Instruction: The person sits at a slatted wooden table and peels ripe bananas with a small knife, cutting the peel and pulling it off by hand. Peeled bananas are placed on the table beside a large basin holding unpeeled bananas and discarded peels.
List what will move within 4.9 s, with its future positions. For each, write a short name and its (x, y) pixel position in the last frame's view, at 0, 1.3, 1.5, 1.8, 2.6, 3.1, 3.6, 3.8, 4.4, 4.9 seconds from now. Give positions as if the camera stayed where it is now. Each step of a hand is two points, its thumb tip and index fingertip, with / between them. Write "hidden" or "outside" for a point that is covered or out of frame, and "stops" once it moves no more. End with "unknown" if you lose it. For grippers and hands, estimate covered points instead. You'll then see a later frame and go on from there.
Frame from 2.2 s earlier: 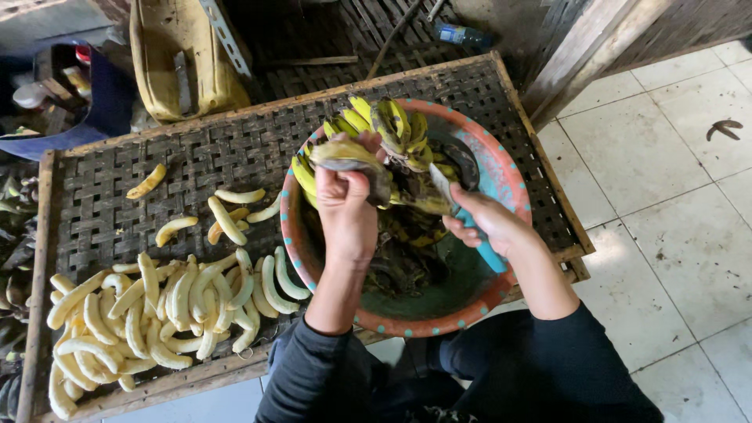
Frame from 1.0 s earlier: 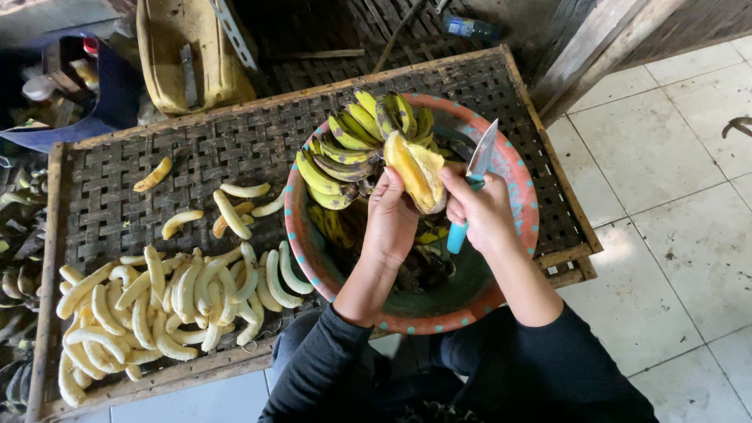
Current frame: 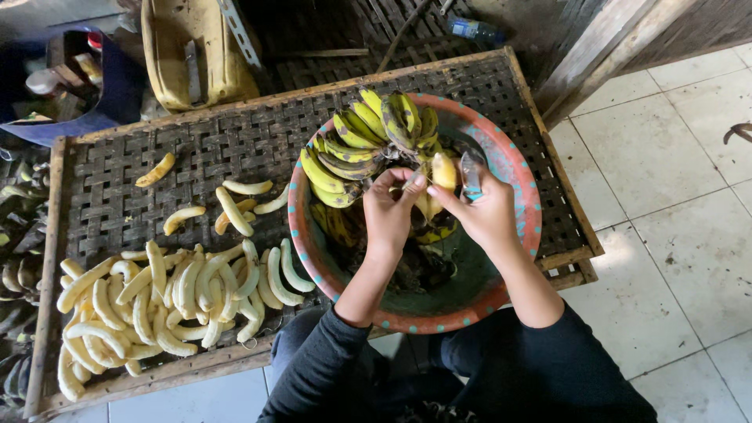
small knife with turquoise handle: (471, 183) (428, 256) (416, 236) (457, 214) (504, 190) (503, 191) (472, 172) (473, 172) (471, 172) (437, 208)
ripe golden-fleshed banana: (443, 174) (191, 223) stops
small dark-skinned banana: hidden hidden hidden (442, 229) (461, 202) (445, 179) (421, 176) (421, 178) (422, 180) (407, 184)
left hand: (420, 177)/(416, 179) (316, 160)/(292, 135) (394, 232)/(388, 198) (431, 235)/(404, 188) (426, 229)/(420, 209) (440, 196)/(425, 157) (420, 176)/(411, 155) (418, 177)/(410, 158) (423, 175)/(416, 159) (410, 178)/(398, 136)
right hand: (435, 189)/(448, 163) (406, 262)/(405, 257) (412, 244)/(413, 232) (450, 219)/(451, 209) (497, 178)/(488, 172) (492, 169)/(481, 166) (483, 182)/(468, 163) (485, 183)/(470, 164) (484, 181)/(470, 174) (438, 212)/(436, 200)

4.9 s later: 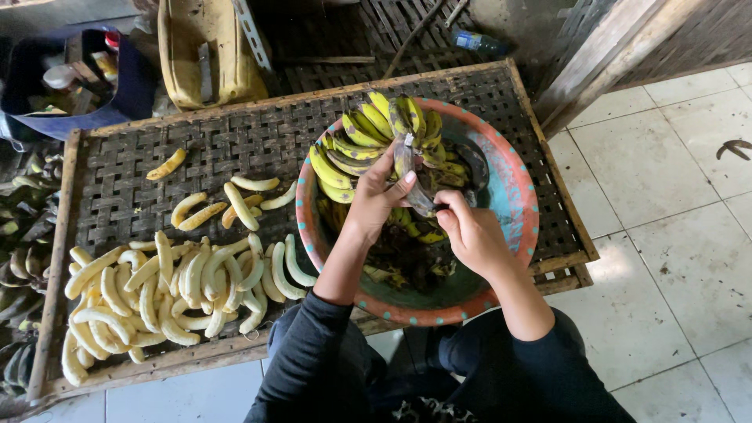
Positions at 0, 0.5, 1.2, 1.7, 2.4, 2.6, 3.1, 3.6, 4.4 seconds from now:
small knife with turquoise handle: (439, 207) (431, 201) (516, 168) (496, 193) (461, 202) (465, 200) (462, 212) (531, 222) hidden
small dark-skinned banana: (411, 183) (415, 203) (407, 206) (444, 204) (420, 190) (417, 197) (406, 190) (302, 164) (234, 236)
left hand: (414, 177)/(404, 137) (423, 201)/(432, 156) (412, 197)/(409, 182) (444, 194)/(449, 185) (412, 179)/(417, 175) (399, 176)/(412, 170) (413, 184)/(418, 194) (307, 159)/(316, 153) (368, 160)/(353, 146)
right hand: (440, 210)/(439, 198) (439, 214)/(437, 206) (524, 169)/(515, 161) (464, 184)/(465, 181) (435, 195)/(437, 195) (445, 183)/(444, 186) (453, 184)/(453, 187) (495, 200)/(500, 204) (420, 249)/(418, 225)

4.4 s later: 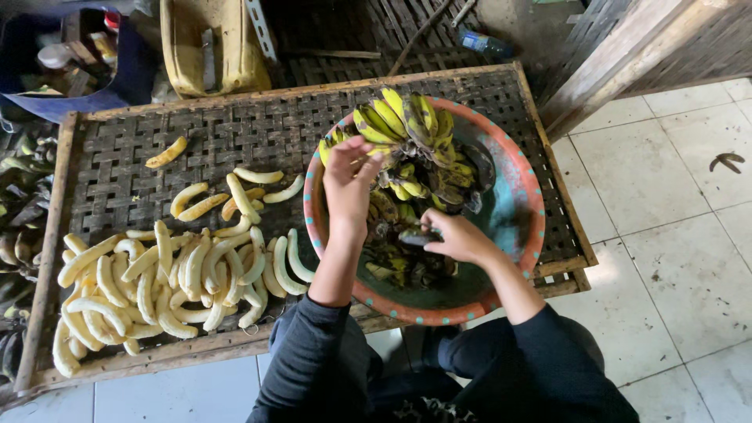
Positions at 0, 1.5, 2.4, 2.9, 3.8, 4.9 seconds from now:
small knife with turquoise handle: hidden (435, 176) (476, 206) (500, 189) (491, 199) (515, 187)
curved dark-skinned banana: (418, 237) (426, 193) (384, 153) (457, 189) (457, 192) (409, 180)
left hand: (378, 157)/(363, 142) (419, 206)/(425, 178) (367, 154)/(379, 132) (456, 207)/(460, 163) (450, 203)/(468, 174) (398, 170)/(382, 133)
right hand: (424, 249)/(423, 225) (440, 186)/(452, 182) (470, 210)/(473, 218) (478, 174)/(473, 176) (475, 183)/(469, 184) (498, 173)/(495, 172)

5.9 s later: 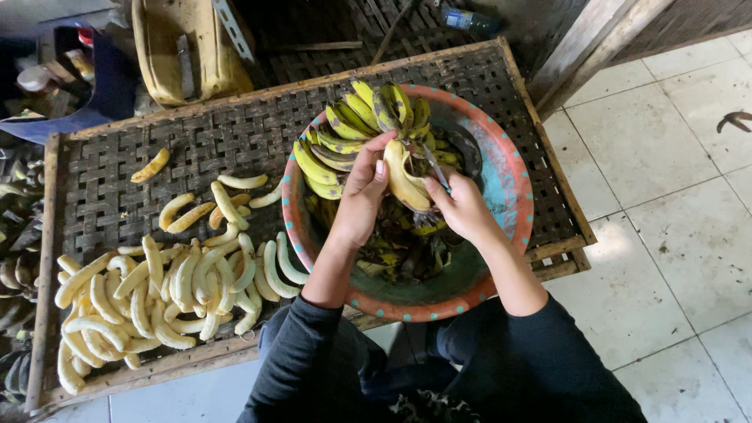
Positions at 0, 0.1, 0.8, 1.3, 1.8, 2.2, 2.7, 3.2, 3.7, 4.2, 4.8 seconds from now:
small knife with turquoise handle: (442, 176) (445, 179) (458, 189) (465, 183) (469, 171) (505, 180) (529, 186) (527, 180) (441, 223) (463, 193) (392, 253)
curved dark-skinned banana: (401, 179) (403, 176) (405, 184) (408, 181) (419, 176) (382, 153) (403, 176) (380, 196) (397, 182) (293, 154) (233, 218)
left hand: (389, 162)/(395, 133) (419, 181)/(393, 133) (409, 183)/(395, 142) (406, 180)/(391, 146) (415, 185)/(417, 164) (370, 154)/(361, 131) (394, 167)/(374, 123) (379, 180)/(375, 143) (385, 166)/(385, 140) (280, 153)/(248, 121) (221, 157)/(174, 141)
right hand: (425, 180)/(420, 174) (431, 179)/(431, 175) (438, 179)/(434, 185) (446, 174)/(441, 178) (434, 169)/(433, 161) (481, 156)/(472, 155) (501, 169)/(492, 171) (498, 178)/(498, 175) (414, 212)/(419, 203) (465, 216)/(463, 199) (399, 275)/(390, 256)

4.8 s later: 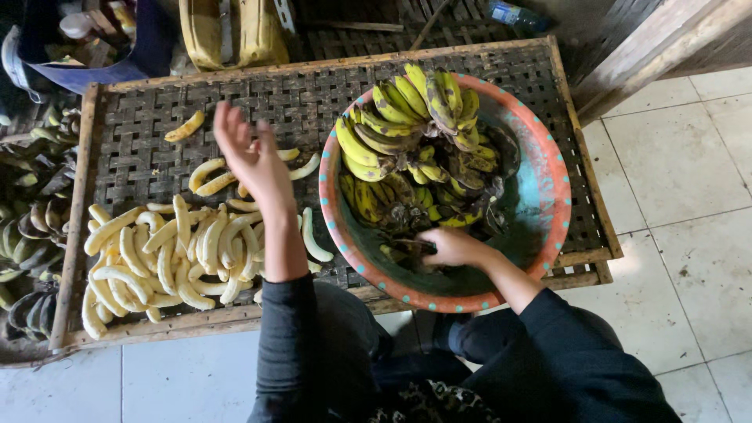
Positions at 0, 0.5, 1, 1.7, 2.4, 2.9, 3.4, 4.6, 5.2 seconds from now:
small knife with turquoise handle: (414, 243) (522, 185) (526, 159) (523, 191) (500, 221) (492, 239) (477, 243) (455, 214) (506, 208)
mottled green-brown banana: (409, 247) (485, 174) (487, 164) (489, 179) (457, 202) (450, 220) (438, 229) (422, 206) (409, 186)
left hand: (263, 126)/(221, 103) (473, 212)/(458, 172) (477, 186)/(471, 158) (459, 185)/(481, 162) (430, 205)/(453, 183) (432, 225)/(450, 203) (423, 230)/(438, 211) (421, 216)/(419, 194) (413, 191)/(412, 162)
right hand: (419, 265)/(412, 245) (502, 177)/(512, 183) (533, 169)/(526, 149) (541, 164)/(516, 167) (511, 183)/(477, 210) (496, 204)/(470, 225) (470, 211)/(457, 231) (460, 174)/(441, 203) (510, 170)/(497, 197)

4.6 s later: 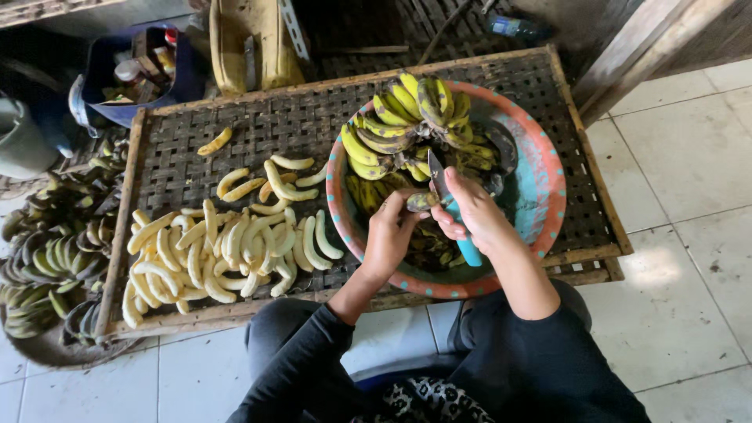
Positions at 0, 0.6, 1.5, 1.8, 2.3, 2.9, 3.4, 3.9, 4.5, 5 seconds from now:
small knife with turquoise handle: (451, 207) (505, 204) (462, 186) (466, 179) (457, 173) (480, 205) (517, 196) (479, 207) (504, 169) (548, 168)
mottled green-brown banana: (422, 202) (407, 183) (434, 192) (428, 186) (430, 186) (453, 200) (403, 155) (424, 188) (440, 199) (424, 173)
left hand: (423, 214)/(419, 192) (412, 188)/(408, 161) (438, 206)/(430, 180) (429, 196)/(426, 164) (424, 197)/(427, 168) (455, 206)/(452, 184) (390, 157)/(383, 142) (409, 170)/(418, 173) (436, 177)/(446, 166) (427, 162)/(432, 163)
right hand: (452, 169)/(438, 198) (506, 167)/(497, 194) (444, 180)/(442, 174) (442, 175)/(438, 173) (442, 174)/(445, 176) (467, 188)/(463, 193) (518, 176)/(517, 181) (446, 217)/(457, 197) (485, 162)/(486, 163) (533, 168)/(537, 169)

